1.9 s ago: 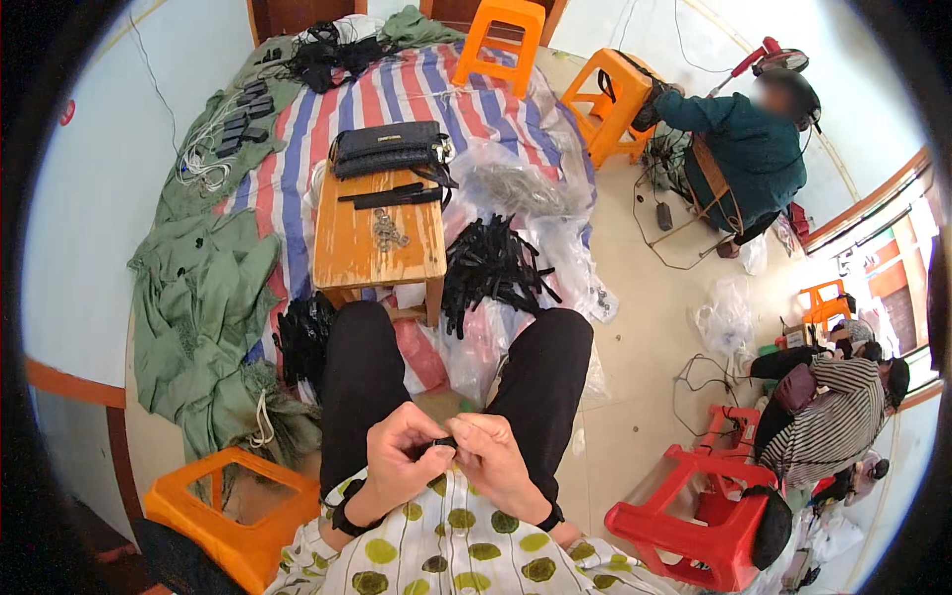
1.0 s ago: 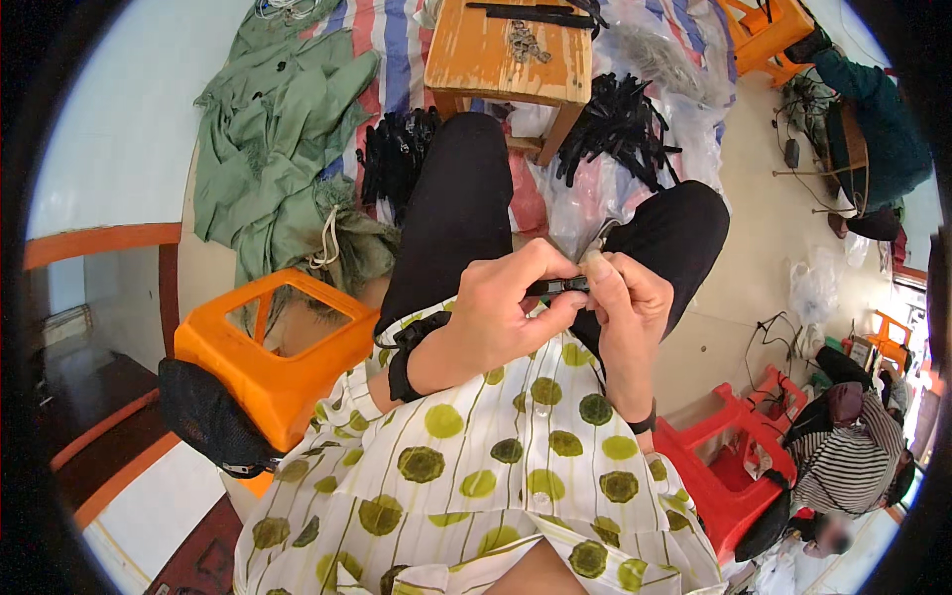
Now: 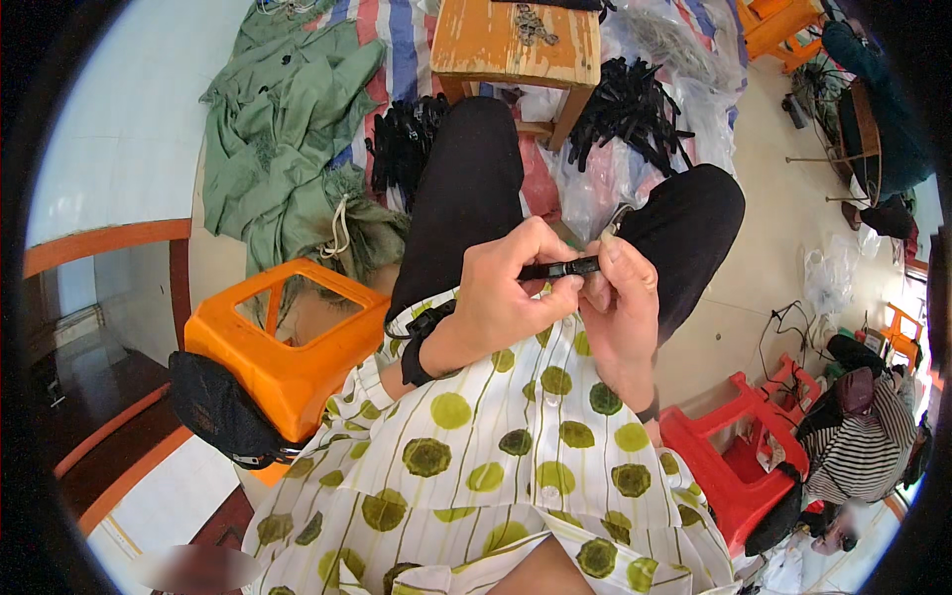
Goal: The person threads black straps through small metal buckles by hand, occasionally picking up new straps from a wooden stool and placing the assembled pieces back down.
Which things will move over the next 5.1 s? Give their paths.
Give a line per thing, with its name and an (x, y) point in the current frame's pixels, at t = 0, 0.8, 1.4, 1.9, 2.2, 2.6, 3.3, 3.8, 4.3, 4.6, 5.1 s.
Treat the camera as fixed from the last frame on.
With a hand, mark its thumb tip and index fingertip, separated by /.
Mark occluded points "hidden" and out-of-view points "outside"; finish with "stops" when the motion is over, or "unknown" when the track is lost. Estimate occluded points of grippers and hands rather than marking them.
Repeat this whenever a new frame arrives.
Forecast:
black strap with metal buckle: (562, 269) (564, 300) (581, 257) (584, 245) (581, 246) (580, 248) (569, 255) stops
left hand: (571, 279)/(560, 259) (564, 278)/(579, 288) (564, 265)/(563, 249) (557, 260)/(556, 252) (560, 257)/(556, 252) (558, 259)/(554, 254) (550, 256)/(546, 247) (551, 264)/(549, 250) (556, 262)/(552, 248) (556, 270)/(557, 257) (551, 266)/(549, 255)
right hand: (610, 242)/(607, 281) (601, 244)/(577, 252) (605, 216)/(588, 229) (593, 236)/(591, 220) (582, 244)/(588, 223) (592, 241)/(593, 224) (582, 258)/(586, 239) (574, 238)/(571, 238) (574, 248)/(572, 231) (575, 242)/(573, 231) (586, 241)/(579, 233)

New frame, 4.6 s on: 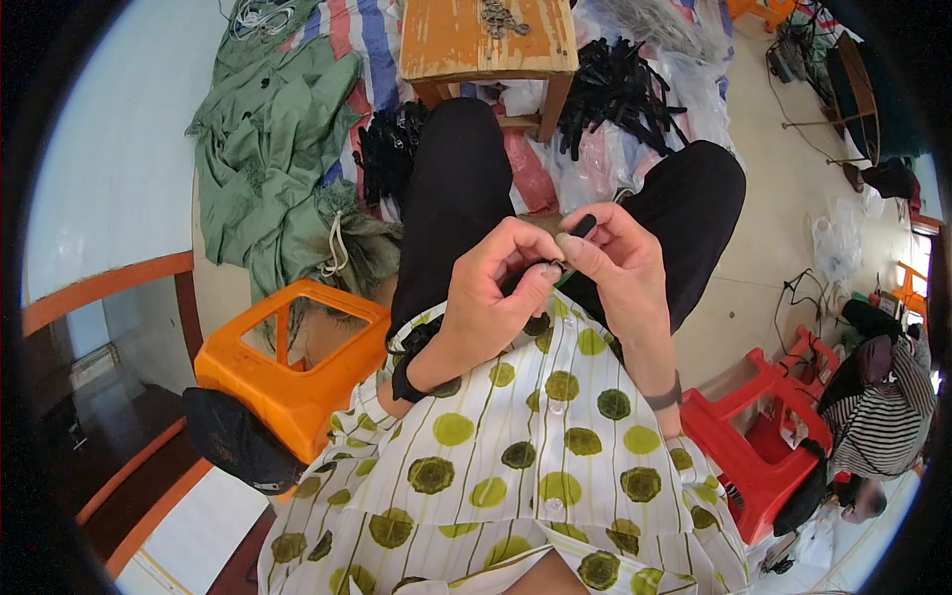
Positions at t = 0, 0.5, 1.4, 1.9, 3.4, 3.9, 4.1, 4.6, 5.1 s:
black strap with metal buckle: (568, 245) (563, 250) (557, 264) (554, 257) (558, 214) (541, 232) (560, 240) (571, 253) (570, 218)
left hand: (550, 271)/(549, 258) (544, 268)/(540, 257) (536, 280)/(539, 272) (541, 262)/(537, 241) (537, 235)/(532, 210) (533, 260)/(528, 237) (539, 259)/(537, 235) (548, 280)/(553, 281) (547, 242)/(554, 254)
right hand: (566, 240)/(564, 228) (577, 238)/(569, 230) (571, 254)/(566, 245) (567, 263)/(569, 250) (565, 250)/(559, 245) (572, 242)/(577, 242) (574, 243)/(554, 268) (580, 242)/(568, 247) (636, 207)/(613, 204)

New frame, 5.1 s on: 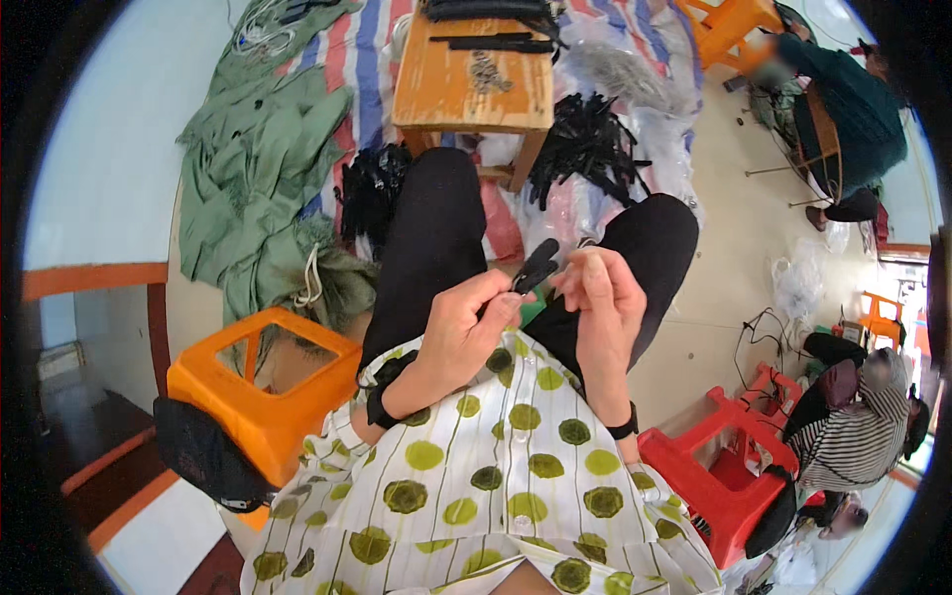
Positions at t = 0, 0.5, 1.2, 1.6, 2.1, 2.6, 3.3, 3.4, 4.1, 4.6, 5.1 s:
black strap with metal buckle: (533, 269) (528, 283) (525, 286) (520, 277) (518, 271) (526, 276) (518, 275) (516, 274) (517, 282) (522, 263) (443, 213)
left hand: (511, 291)/(517, 302) (518, 309)/(515, 314) (515, 309)/(509, 320) (513, 303)/(514, 297) (497, 292)/(500, 280) (501, 294)/(505, 279) (513, 310)/(508, 289) (510, 301)/(502, 284) (519, 296)/(521, 294) (510, 285)/(526, 288) (444, 224)/(455, 237)
right hand: (592, 261)/(572, 258) (555, 263)/(539, 272) (554, 270)/(542, 275) (543, 273)/(538, 276) (533, 295)/(528, 303) (520, 301)/(517, 305) (524, 297)/(518, 300) (527, 295)/(516, 297) (530, 273)/(530, 274) (548, 239)/(522, 243) (547, 246)/(530, 253)

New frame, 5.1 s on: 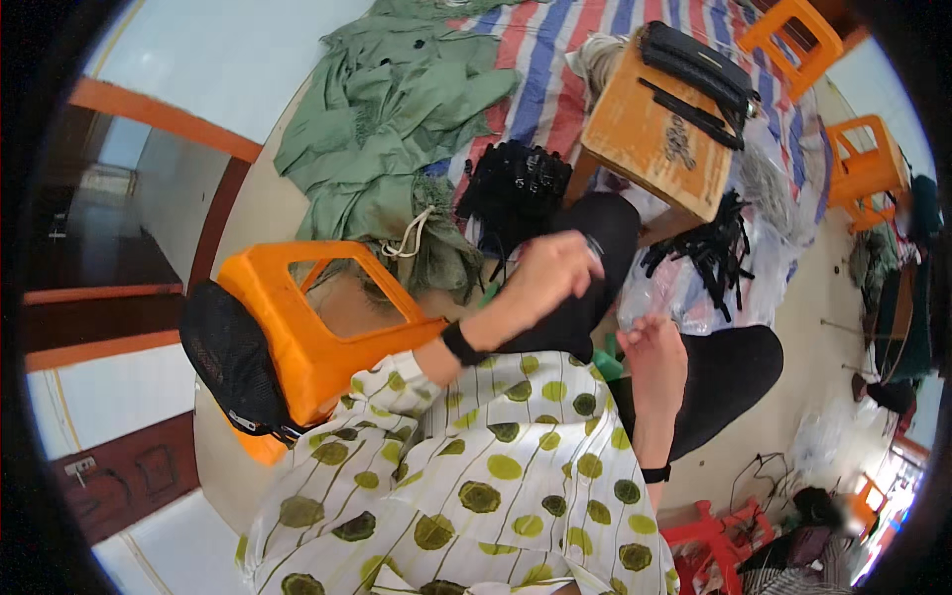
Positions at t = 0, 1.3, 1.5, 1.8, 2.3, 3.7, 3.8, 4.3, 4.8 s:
black strap: hidden (703, 120) (704, 110) (693, 102) (682, 142) (675, 106) (672, 108) (649, 281) (609, 359)
small metal buckle: hidden hidden hidden hidden hidden hidden hidden (637, 305) (607, 372)
left hand: (589, 259)/(592, 275) (685, 112)/(686, 100) (690, 103)/(689, 97) (686, 86)/(683, 86) (679, 94)/(679, 95) (660, 107)/(660, 100) (658, 108)/(657, 101) (633, 303)/(635, 319) (602, 369)/(597, 383)
right hand: (664, 324)/(646, 322) (617, 348)/(608, 346) (612, 350)/(603, 346) (605, 350)/(598, 347) (606, 349)/(601, 344) (607, 347)/(604, 343) (606, 348)/(601, 344) (665, 349)/(665, 328) (606, 385)/(615, 376)

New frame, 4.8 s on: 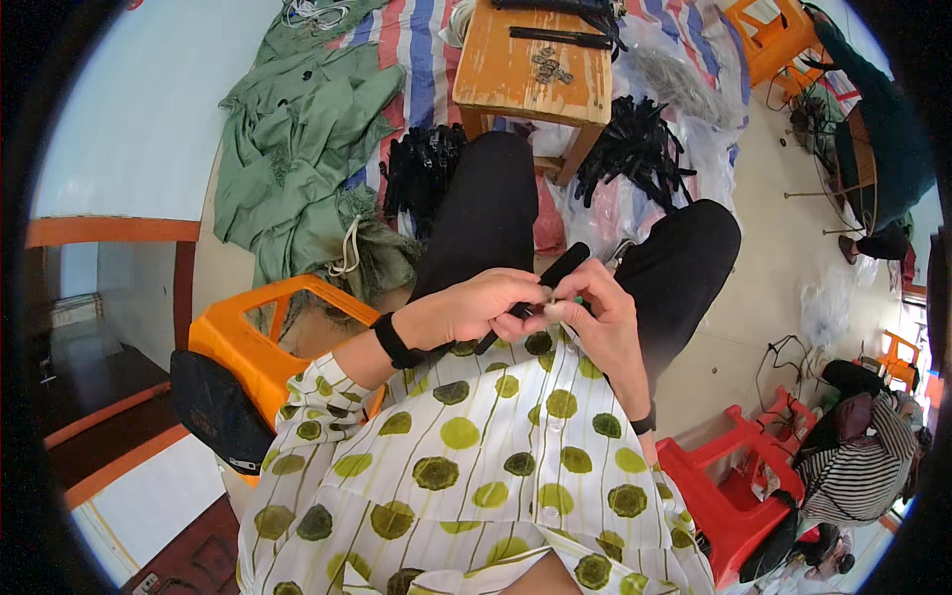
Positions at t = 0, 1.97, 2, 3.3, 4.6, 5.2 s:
small metal buckle: (549, 296) (565, 271) (565, 271) (580, 263) hidden (561, 283)
left hand: (545, 295)/(545, 309) (538, 275)/(543, 265) (536, 275)/(544, 265) (540, 261)/(551, 269) (560, 285)/(551, 268) (545, 292)/(539, 277)
right hand: (551, 307)/(558, 296) (572, 277)/(567, 270) (573, 277)/(566, 271) (594, 256)/(576, 267) (566, 270)/(564, 279) (578, 266)/(575, 292)

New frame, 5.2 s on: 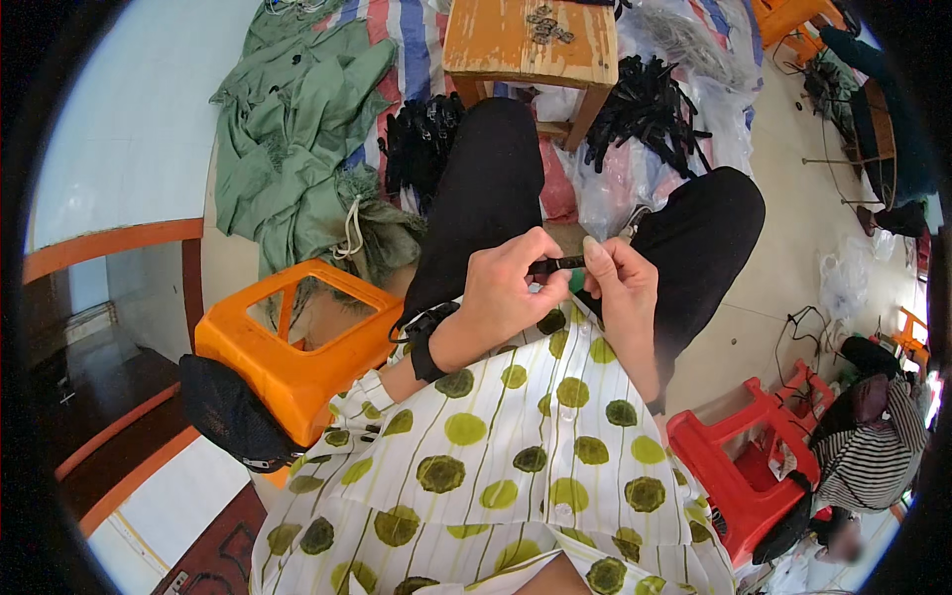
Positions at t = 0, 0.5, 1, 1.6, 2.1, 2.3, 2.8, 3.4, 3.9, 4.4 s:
black strap: (555, 265) (565, 275) (572, 250) (566, 261) (557, 264) (564, 271) (578, 260) (580, 262) (587, 260) (580, 270)
small metal buckle: (574, 262) (571, 275) (567, 266) (563, 255) (555, 258) (558, 263) (568, 275) (569, 278) (572, 286) (568, 289)
left hand: (556, 272)/(549, 257) (574, 283)/(568, 268) (553, 256)/(552, 256) (550, 246)/(564, 243) (547, 243)/(559, 251) (558, 253)/(565, 261) (558, 275)/(561, 261) (563, 277)/(562, 268) (558, 283)/(562, 274) (560, 286)/(561, 280)
right hand: (592, 244)/(590, 272) (601, 256)/(598, 300) (619, 242)/(604, 281) (605, 245)/(587, 253) (571, 260)/(576, 251) (576, 260)/(582, 266) (596, 243)/(585, 269) (596, 253)/(586, 276) (581, 270)/(581, 279) (594, 257)/(587, 259)

